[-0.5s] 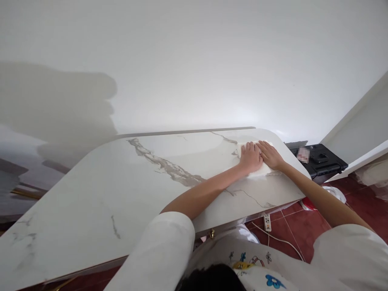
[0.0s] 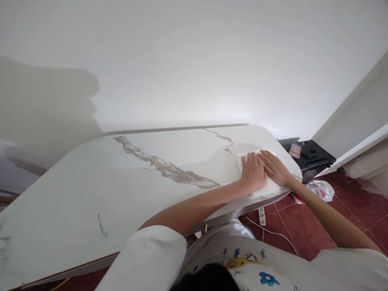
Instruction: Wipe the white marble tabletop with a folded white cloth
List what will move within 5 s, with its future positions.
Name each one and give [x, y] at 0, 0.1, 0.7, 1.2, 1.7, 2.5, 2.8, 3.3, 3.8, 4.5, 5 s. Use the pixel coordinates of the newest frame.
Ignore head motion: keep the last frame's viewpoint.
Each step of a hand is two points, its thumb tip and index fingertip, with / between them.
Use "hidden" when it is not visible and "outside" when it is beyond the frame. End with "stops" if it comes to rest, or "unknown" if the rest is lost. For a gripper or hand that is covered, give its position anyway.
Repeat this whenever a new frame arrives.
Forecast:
folded white cloth: [259, 174] [259, 176] [250, 182] [242, 171] [232, 149] [225, 138] [217, 137] [215, 139] [217, 152] [221, 175] [222, 187]
left hand: [263, 168]/[257, 155] [264, 170]/[258, 157] [251, 178]/[247, 162] [244, 166]/[241, 153] [234, 145]/[232, 138] [227, 134]/[227, 128] [217, 133]/[218, 127] [215, 135]/[215, 128] [217, 147]/[217, 138] [221, 170]/[219, 157] [222, 182]/[221, 167]
right hand: [262, 166]/[256, 154] [263, 168]/[258, 156] [252, 174]/[247, 161] [245, 162]/[239, 152] [235, 142]/[230, 136] [229, 132]/[225, 127] [220, 132]/[216, 126] [218, 133]/[214, 127] [220, 144]/[216, 137] [224, 166]/[220, 155] [226, 179]/[221, 166]

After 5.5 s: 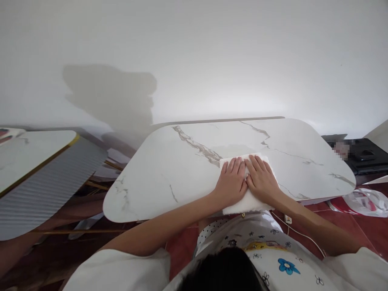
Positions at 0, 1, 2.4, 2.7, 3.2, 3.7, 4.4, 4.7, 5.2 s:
folded white cloth: [246, 184] [235, 141] [223, 134] [223, 148] [221, 176] [210, 190] [201, 182] [205, 163] [207, 138]
left hand: [245, 178]/[244, 162] [234, 137]/[236, 129] [221, 131]/[223, 123] [220, 142]/[222, 133] [219, 172]/[222, 158] [207, 183]/[212, 166] [198, 177]/[203, 162] [201, 157]/[206, 145] [204, 134]/[208, 126]
right hand: [249, 174]/[245, 160] [237, 135]/[235, 127] [224, 128]/[223, 122] [224, 139]/[222, 132] [224, 169]/[222, 155] [210, 180]/[211, 165] [202, 174]/[202, 159] [205, 154]/[205, 144] [208, 132]/[207, 126]

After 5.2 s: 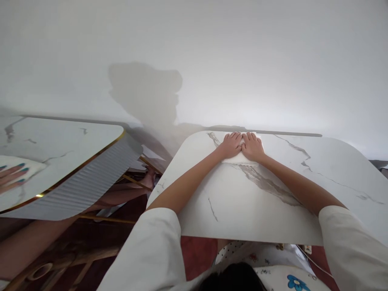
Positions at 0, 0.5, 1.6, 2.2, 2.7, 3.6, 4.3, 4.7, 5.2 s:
folded white cloth: [241, 149] [242, 142] [243, 176] [233, 208] [229, 194] [230, 144] [228, 141] [223, 140] [213, 152]
left hand: [240, 144]/[243, 136] [240, 139]/[243, 132] [242, 172]/[246, 159] [231, 203]/[236, 183] [226, 191]/[231, 174] [228, 141]/[232, 133] [225, 136]/[228, 132] [218, 133]/[222, 131] [209, 144]/[212, 137]
right hand: [244, 143]/[242, 136] [244, 138]/[243, 131] [246, 170]/[246, 157] [235, 199]/[235, 180] [230, 188]/[230, 171] [232, 139]/[231, 133] [229, 136]/[229, 130] [222, 135]/[224, 130] [213, 146]/[215, 137]

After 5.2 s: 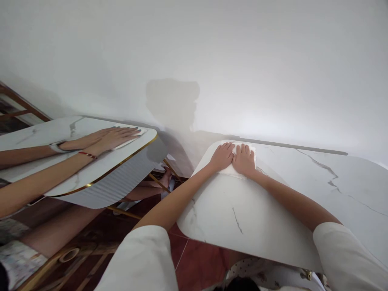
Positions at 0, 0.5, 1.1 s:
folded white cloth: [235, 160] [233, 184] [221, 208]
left hand: [232, 152]/[235, 146] [227, 176]/[230, 164] [215, 198]/[221, 182]
right hand: [236, 154]/[238, 146] [232, 178]/[234, 165] [220, 203]/[223, 183]

